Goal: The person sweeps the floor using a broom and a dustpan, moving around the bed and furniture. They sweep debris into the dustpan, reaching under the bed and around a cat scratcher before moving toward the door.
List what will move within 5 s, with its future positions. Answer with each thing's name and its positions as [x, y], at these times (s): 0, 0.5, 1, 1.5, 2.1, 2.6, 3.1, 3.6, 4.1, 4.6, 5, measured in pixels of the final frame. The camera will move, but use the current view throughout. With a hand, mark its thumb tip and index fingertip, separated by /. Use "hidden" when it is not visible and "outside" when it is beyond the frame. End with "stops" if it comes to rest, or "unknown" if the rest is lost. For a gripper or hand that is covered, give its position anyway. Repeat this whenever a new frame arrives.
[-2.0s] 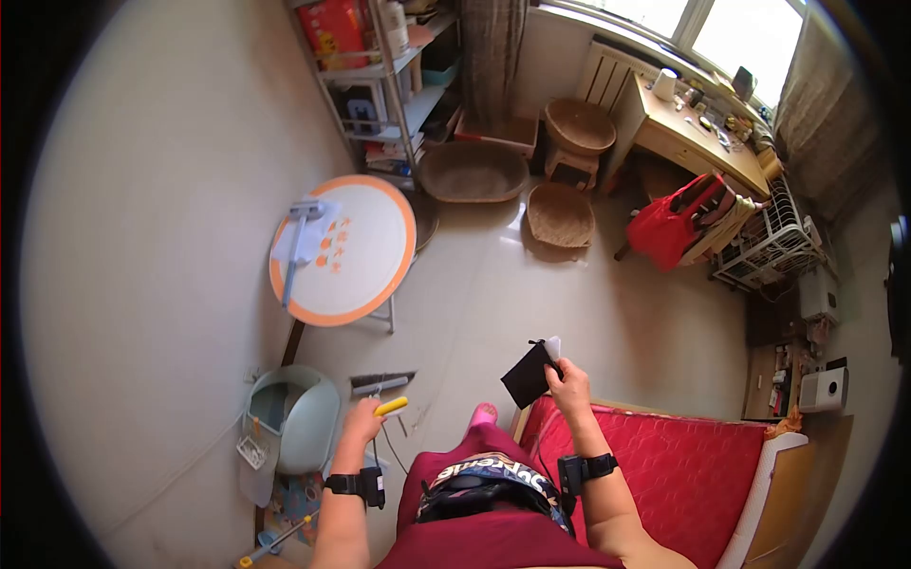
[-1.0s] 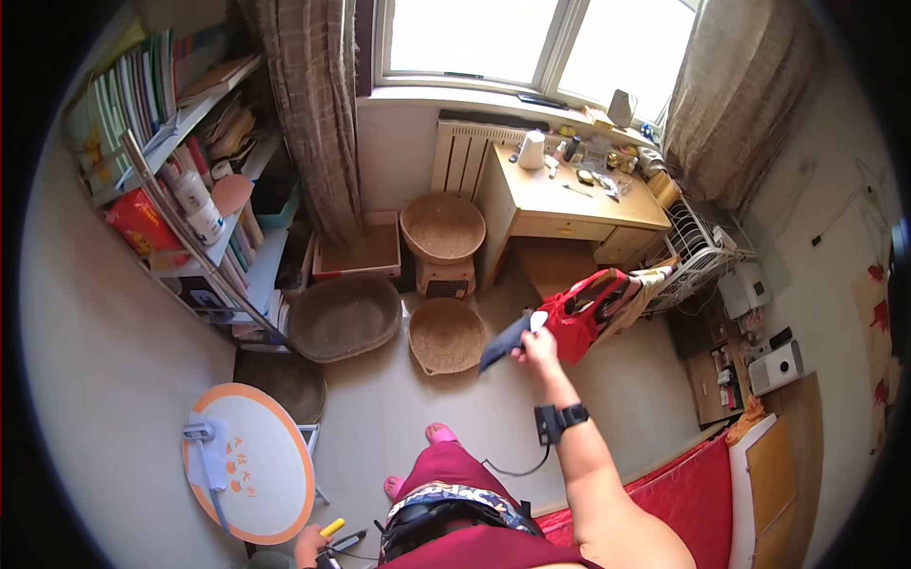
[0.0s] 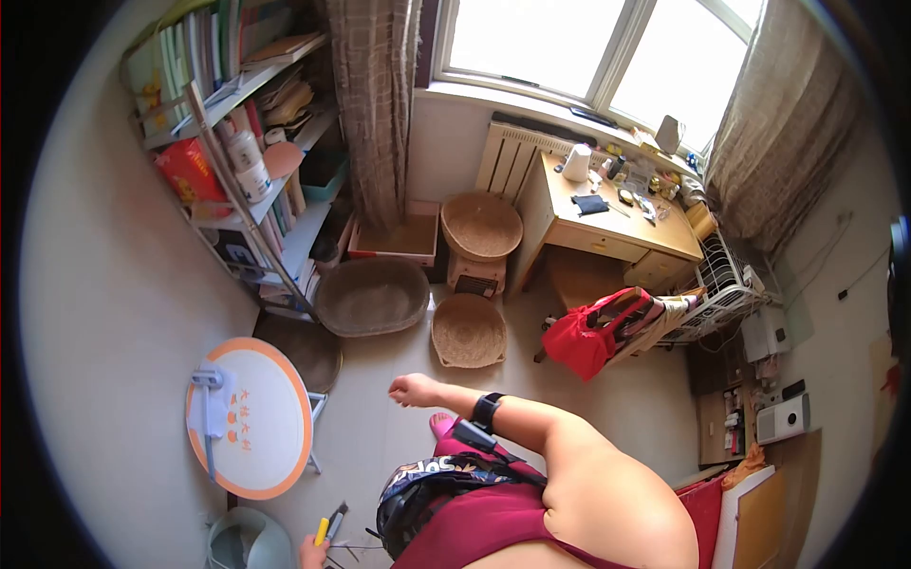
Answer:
grey broom with yellow handle tip: [332, 523] [324, 549] [313, 545] [310, 553] outside outside outside outside outside outside outside
left hand: [327, 541]/[317, 538] [326, 565]/[315, 562] [337, 559]/[327, 552] [346, 542]/[344, 536] outside/[352, 568] outside outside outside outside outside outside
right hand: [391, 395]/[392, 394] [324, 515]/[330, 510] [307, 532]/[320, 531] [318, 535]/[330, 530] [348, 568]/[350, 560] outside outside outside outside outside outside

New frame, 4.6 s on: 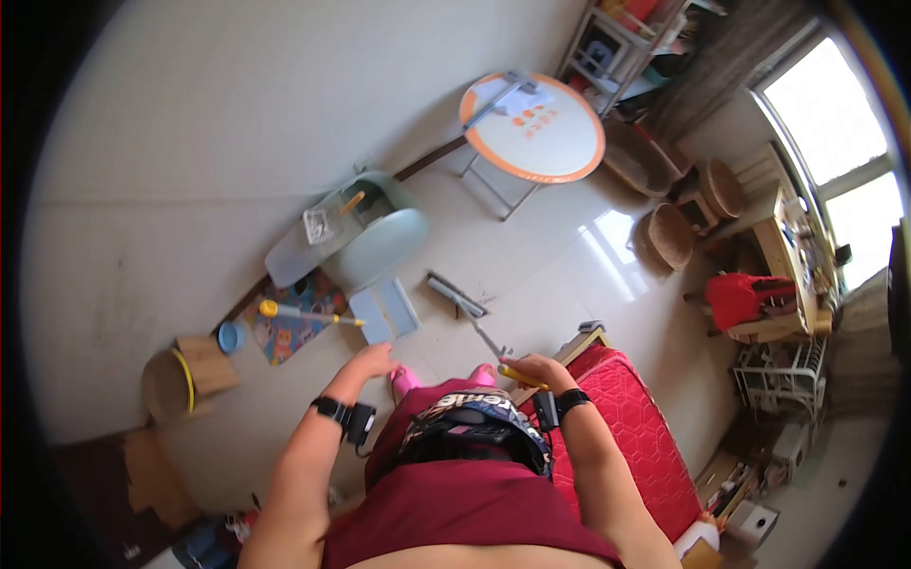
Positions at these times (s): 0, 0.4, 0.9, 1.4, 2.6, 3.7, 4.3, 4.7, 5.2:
grey broom with yellow handle tip: [481, 331] [465, 333] [503, 314] [473, 320] [409, 279] [468, 317] [400, 350] [406, 359] [444, 387]
light blue long-handled dustpan: [372, 317] [370, 320] [368, 320] [371, 319] [357, 355] [351, 339] [339, 347] [331, 350] [342, 339]
left hand: [398, 365]/[389, 351] [318, 315]/[296, 311] [309, 293]/[308, 300] [314, 298]/[312, 304] [271, 382]/[274, 384] [265, 353]/[267, 355] [238, 360]/[242, 361] [238, 358]/[241, 359] [259, 345]/[262, 348]
right hand: [502, 359]/[513, 383] [478, 379]/[487, 358] [503, 364]/[513, 356] [484, 371]/[492, 361] [457, 299]/[450, 290] [491, 368]/[495, 353] [425, 399]/[431, 384] [438, 403]/[436, 387] [452, 445]/[461, 432]

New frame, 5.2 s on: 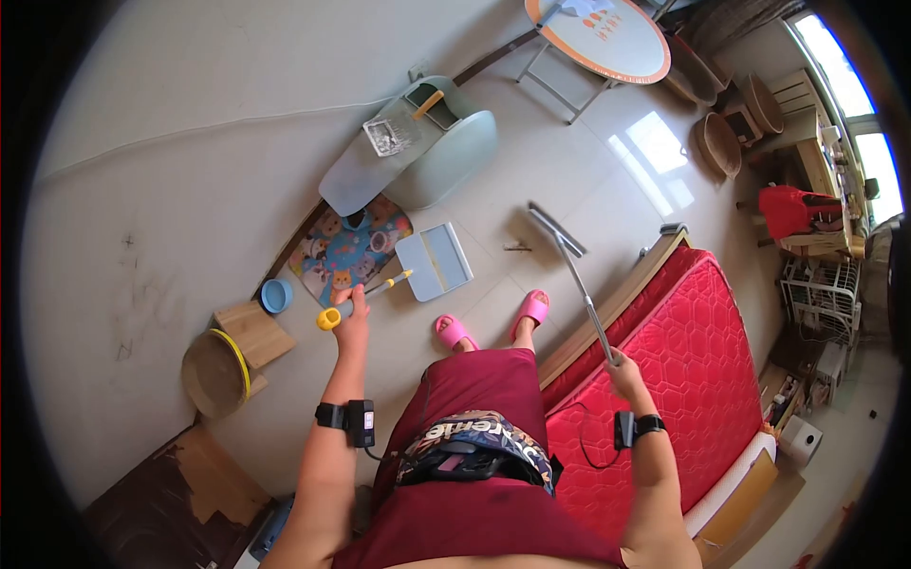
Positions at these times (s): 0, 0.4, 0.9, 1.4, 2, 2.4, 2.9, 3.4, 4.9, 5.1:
grey broom with yellow handle tip: [587, 299] [532, 306] [515, 298] [499, 264] [515, 300] [536, 297] [479, 260] [513, 302] [299, 295] [343, 329]
light blue long-handled dustpan: [420, 269] [424, 275] [406, 279] [403, 277] [402, 283] [404, 293] [397, 300] [356, 330] [259, 368] [260, 374]
left hand: [359, 289]/[361, 292] [379, 271]/[376, 278] [379, 276]/[374, 281] [380, 287]/[376, 290] [358, 303]/[358, 304] [293, 356]/[297, 355] [302, 387]/[307, 387] [287, 419]/[289, 418] [235, 457]/[238, 454] [233, 456]/[237, 455]
right hand: [606, 363]/[610, 348] [538, 359]/[542, 347] [557, 357]/[557, 343] [520, 316]/[527, 308] [569, 363]/[565, 350] [573, 365]/[574, 348] [531, 303]/[529, 283] [575, 337]/[569, 325] [336, 319]/[335, 303] [385, 360]/[383, 341]

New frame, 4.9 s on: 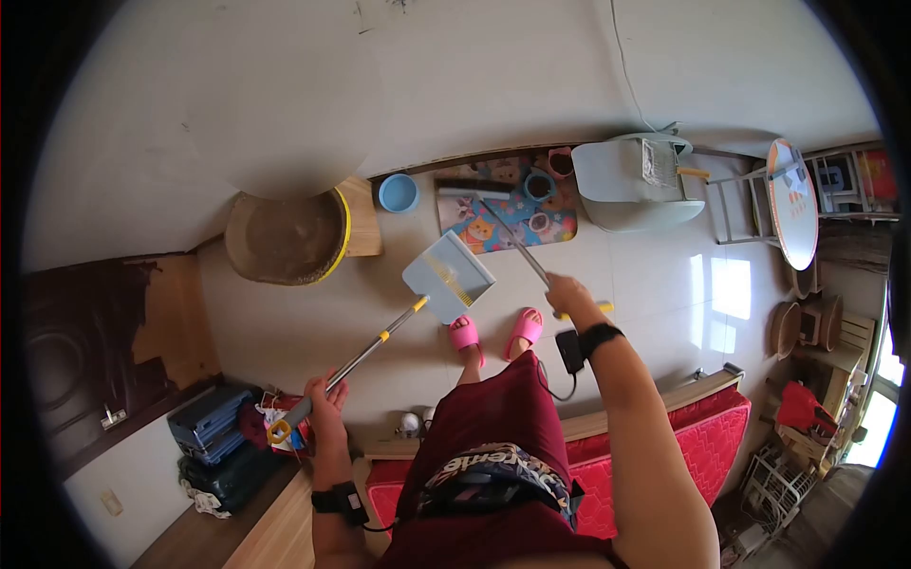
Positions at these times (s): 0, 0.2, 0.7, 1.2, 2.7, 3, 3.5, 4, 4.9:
grey broom with yellow handle tip: [517, 242] [545, 309] [552, 302] [518, 245] [538, 299] [555, 326] [567, 347] [578, 367] [595, 411]
light blue long-handled dustpan: [434, 292] [429, 298] [437, 290] [435, 275] [425, 277] [420, 278] [426, 283] [448, 289] [508, 324]
left hand: [318, 381]/[321, 377] [314, 378]/[317, 376] [314, 350]/[315, 346] [330, 337]/[330, 333] [324, 336]/[323, 333] [323, 338]/[324, 335] [328, 337]/[329, 334] [340, 335]/[340, 330] [391, 337]/[387, 330]
right hand: [550, 296]/[551, 278] [582, 367]/[582, 346] [577, 372]/[583, 352] [545, 297]/[547, 279] [564, 368]/[570, 349] [585, 394]/[592, 374] [594, 414]/[601, 396] [588, 431]/[597, 415] [583, 472]/[590, 461]

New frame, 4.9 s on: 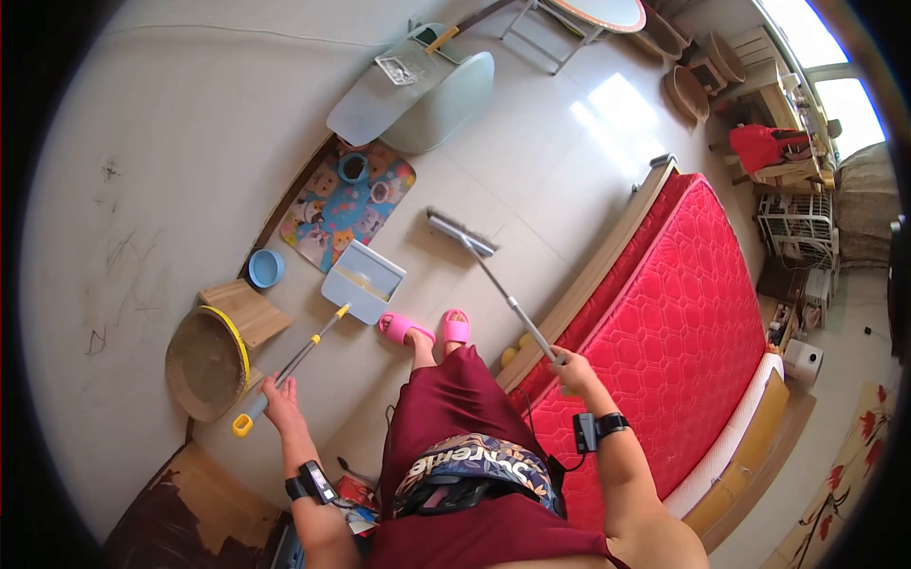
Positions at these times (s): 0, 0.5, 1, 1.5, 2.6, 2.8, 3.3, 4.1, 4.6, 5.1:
grey broom with yellow handle tip: [511, 302] [572, 309] [477, 354] [452, 321] [477, 344] [464, 355] [453, 335] [430, 378] [493, 387] [462, 404]
light blue long-handled dustpan: [354, 296] [372, 293] [348, 313] [316, 327] [343, 327] [348, 331] [342, 351] stops
left hand: [267, 378]/[269, 375] [275, 377]/[274, 374] [270, 380]/[271, 377] [258, 389]/[262, 388] [269, 380]/[271, 378] [255, 391]/[257, 389] [252, 402]/[254, 402] [262, 371]/[266, 367] [254, 373]/[257, 371] [261, 365]/[264, 364]
right hand: [549, 366]/[553, 349] [569, 366]/[571, 355] [485, 418]/[490, 405] [465, 389]/[473, 373] [480, 408]/[491, 393] [469, 421]/[480, 405] [467, 401]/[476, 382] [444, 446]/[452, 427] [475, 442]/[488, 428] [456, 461]/[462, 448]

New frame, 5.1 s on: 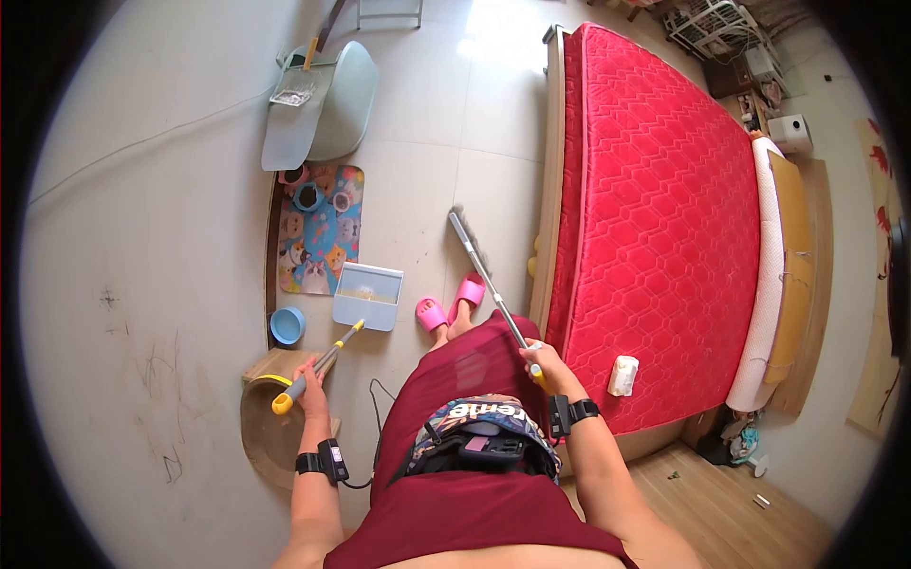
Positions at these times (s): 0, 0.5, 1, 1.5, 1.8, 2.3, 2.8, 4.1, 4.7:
grey broom with yellow handle tip: [495, 296] [487, 291] [483, 289] [481, 291] [480, 290] [477, 291] [479, 291] [473, 284] [465, 291]
right hand: [521, 350]/[522, 339] [505, 342]/[505, 334] [502, 339]/[503, 334] stops

